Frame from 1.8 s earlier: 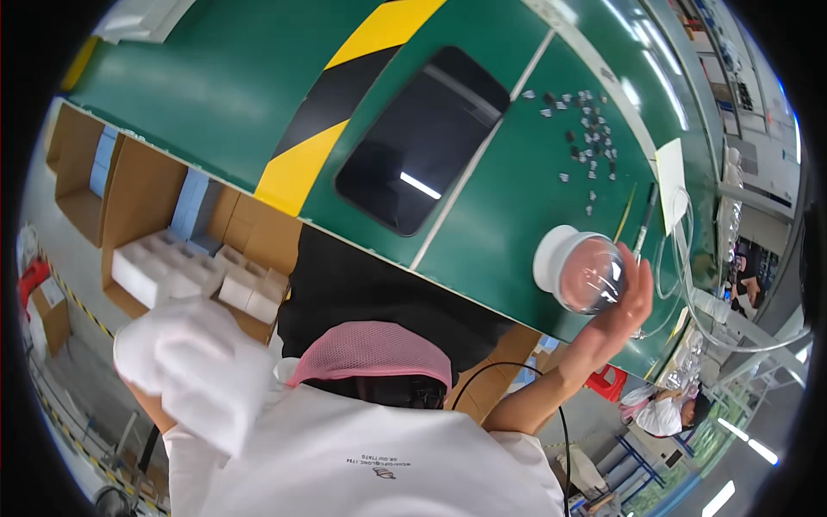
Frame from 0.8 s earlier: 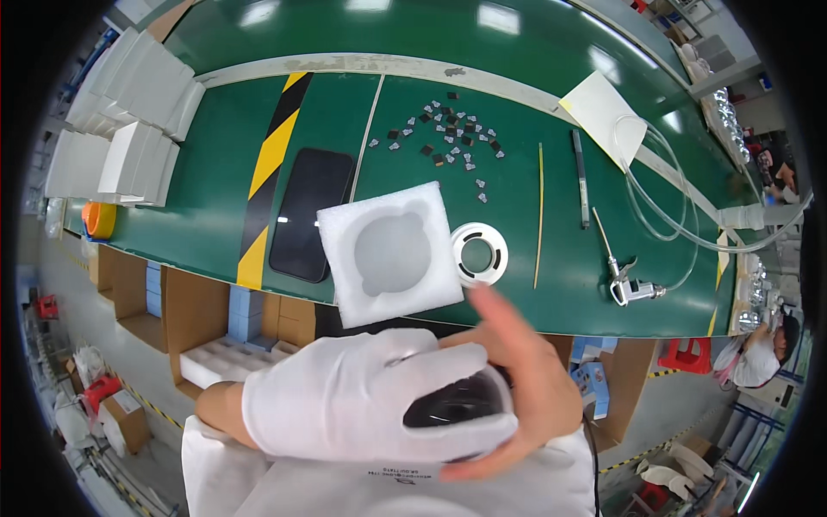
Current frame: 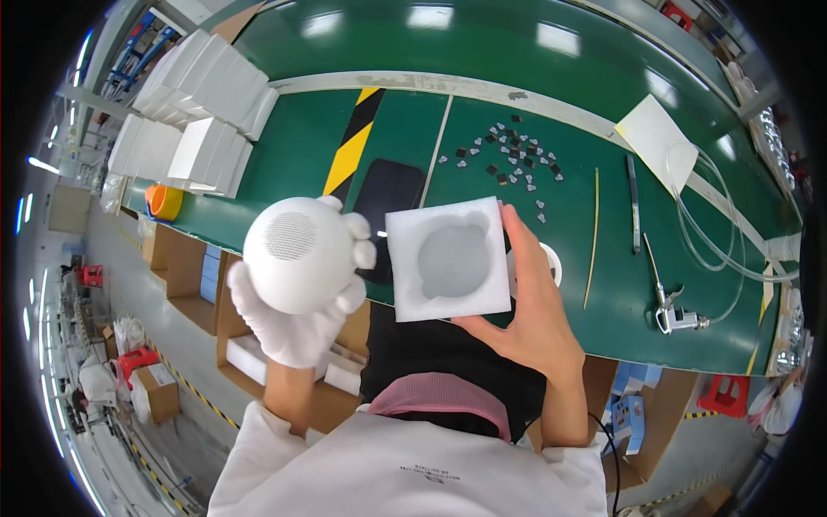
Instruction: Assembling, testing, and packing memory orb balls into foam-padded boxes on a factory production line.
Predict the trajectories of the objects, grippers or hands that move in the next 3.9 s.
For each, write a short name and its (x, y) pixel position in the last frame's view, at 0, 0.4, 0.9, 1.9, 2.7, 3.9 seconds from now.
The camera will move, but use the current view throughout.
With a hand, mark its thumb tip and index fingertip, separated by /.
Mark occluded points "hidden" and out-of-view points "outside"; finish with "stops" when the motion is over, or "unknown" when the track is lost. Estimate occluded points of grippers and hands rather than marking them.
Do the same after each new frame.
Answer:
clear orb ball with white base: (300, 256) (444, 265) (455, 293) hidden (434, 265) (460, 268)
white foam insert: (447, 258) (451, 277) (467, 280) hidden (449, 267) (477, 270)
left hand: (218, 267)/(329, 192) (431, 293)/(477, 242) (462, 275)/(470, 257) (449, 282)/(457, 277) (443, 316)/(437, 220) (475, 297)/(505, 249)
right hand: (457, 321)/(506, 209) (455, 325)/(502, 194) (452, 316)/(507, 199) (469, 307)/(499, 207) (514, 370)/(542, 291) (593, 375)/(594, 376)

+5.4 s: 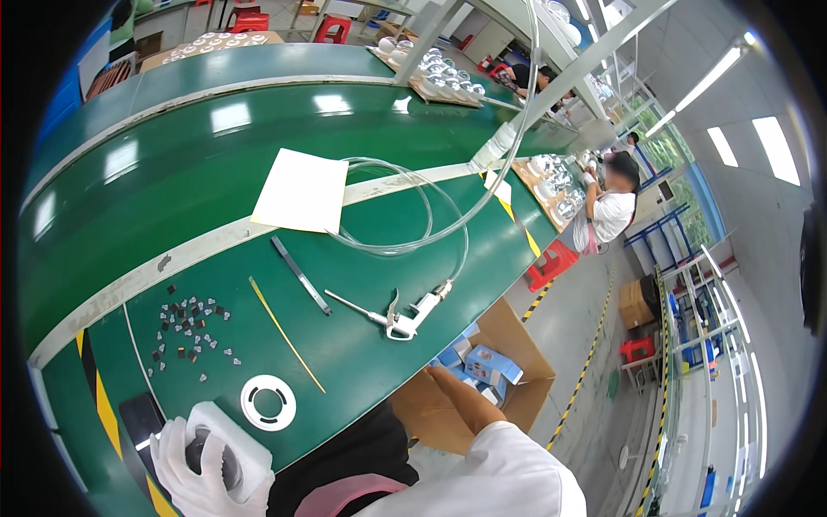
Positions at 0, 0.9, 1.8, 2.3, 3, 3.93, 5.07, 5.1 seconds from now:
clear orb ball with white base: (213, 460) (212, 454) outside hidden outside (230, 459) (229, 455) (229, 451)
white foam insert: (226, 450) (224, 447) (145, 506) outside outside (237, 462) (238, 460) (245, 454)
blue Memory Orb Ball box: hidden hidden (559, 274) (203, 495) (198, 430) (231, 444) (230, 445) (234, 437)
left hand: (255, 469)/(215, 431) (248, 481)/(213, 443) outside/(120, 494) outside outside unknown
right hand: (416, 370)/(418, 366) (434, 364)/(436, 357) (576, 312)/(585, 303) (247, 447)/(216, 499) (267, 459)/(172, 407) outside/(256, 403) (292, 499)/(243, 387) (292, 497)/(244, 385)

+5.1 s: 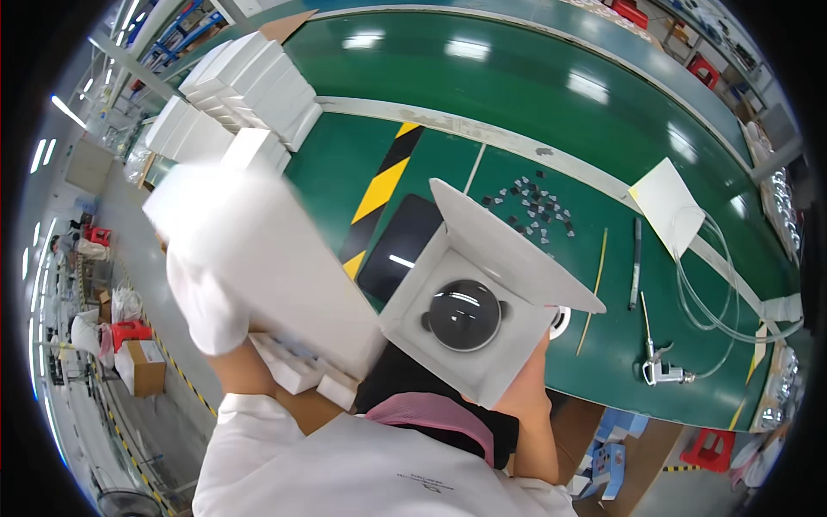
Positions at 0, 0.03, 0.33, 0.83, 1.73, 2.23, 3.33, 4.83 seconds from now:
blue Memory Orb Ball box: (476, 310) (485, 309) (486, 318) (485, 313) (508, 312) (448, 328) (480, 319) (462, 321)
small white box with finger hole: (271, 265) (310, 294) (472, 312) (490, 317) (508, 339) (448, 316) (483, 342) (460, 325)
left hand: (210, 196)/(223, 172) (245, 190)/(239, 169) (439, 326)/(489, 253) (460, 307)/(522, 275) (468, 354)/(516, 280) (426, 368)/(435, 344) (459, 334)/(490, 294) (402, 246)/(416, 218)
right hand: (454, 387)/(540, 291) (456, 386)/(540, 290) (454, 386)/(535, 297) (457, 395)/(533, 306) (459, 400)/(539, 314) (454, 382)/(533, 293) (448, 391)/(534, 295) (498, 377)/(561, 299)

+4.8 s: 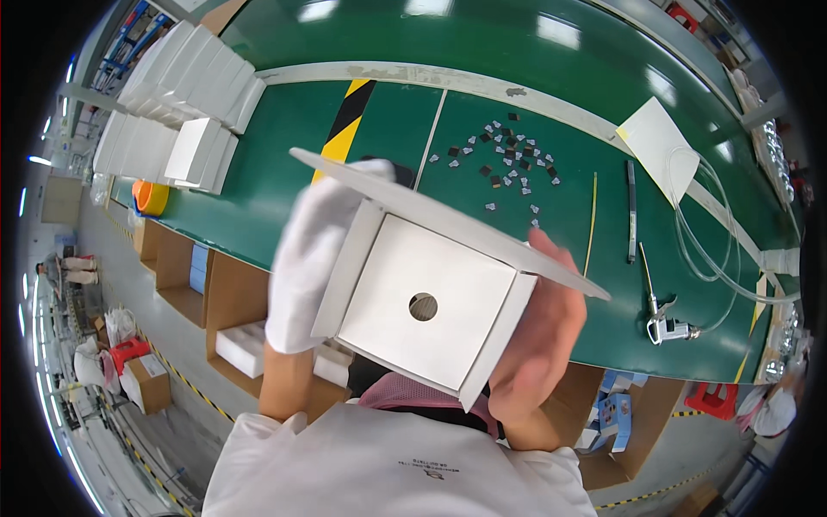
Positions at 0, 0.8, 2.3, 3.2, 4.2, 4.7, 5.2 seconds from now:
blue Memory Orb Ball box: (426, 297) (440, 319) (476, 319) (477, 323) (475, 315) (483, 300) (480, 304)
left hand: (341, 221)/(359, 184) (401, 306)/(423, 283) (454, 411)/(459, 343) (447, 404)/(463, 389) (439, 411)/(459, 398) (469, 363)/(490, 277) (485, 349)/(465, 195)
right hand: (479, 357)/(543, 256) (496, 334)/(492, 330) (488, 425)/(498, 345) (482, 422)/(484, 346) (501, 394)/(474, 368) (500, 385)/(506, 338) (422, 459)/(418, 356)

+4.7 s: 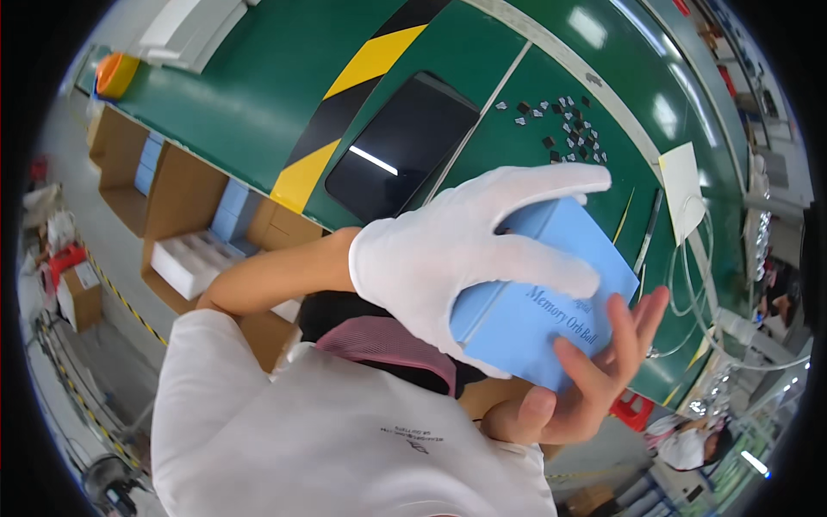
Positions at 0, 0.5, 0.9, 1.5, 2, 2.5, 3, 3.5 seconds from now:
blue Memory Orb Ball box: (545, 295) (551, 303) (508, 317) (370, 360) (267, 327) (220, 321) (249, 259) (247, 242)
left hand: (510, 358)/(582, 283) (522, 342)/(590, 187) (527, 341)/(585, 192) (319, 450)/(259, 354) (275, 384)/(226, 278) (238, 381)/(173, 283) (266, 277)/(236, 246) (253, 244)/(252, 223)
right hand: (539, 385)/(556, 339) (464, 466)/(688, 432) (533, 429)/(704, 339) (419, 352)/(476, 300) (318, 353)/(266, 293) (275, 338)/(220, 272) (281, 219)/(264, 170) (318, 206)/(310, 183)

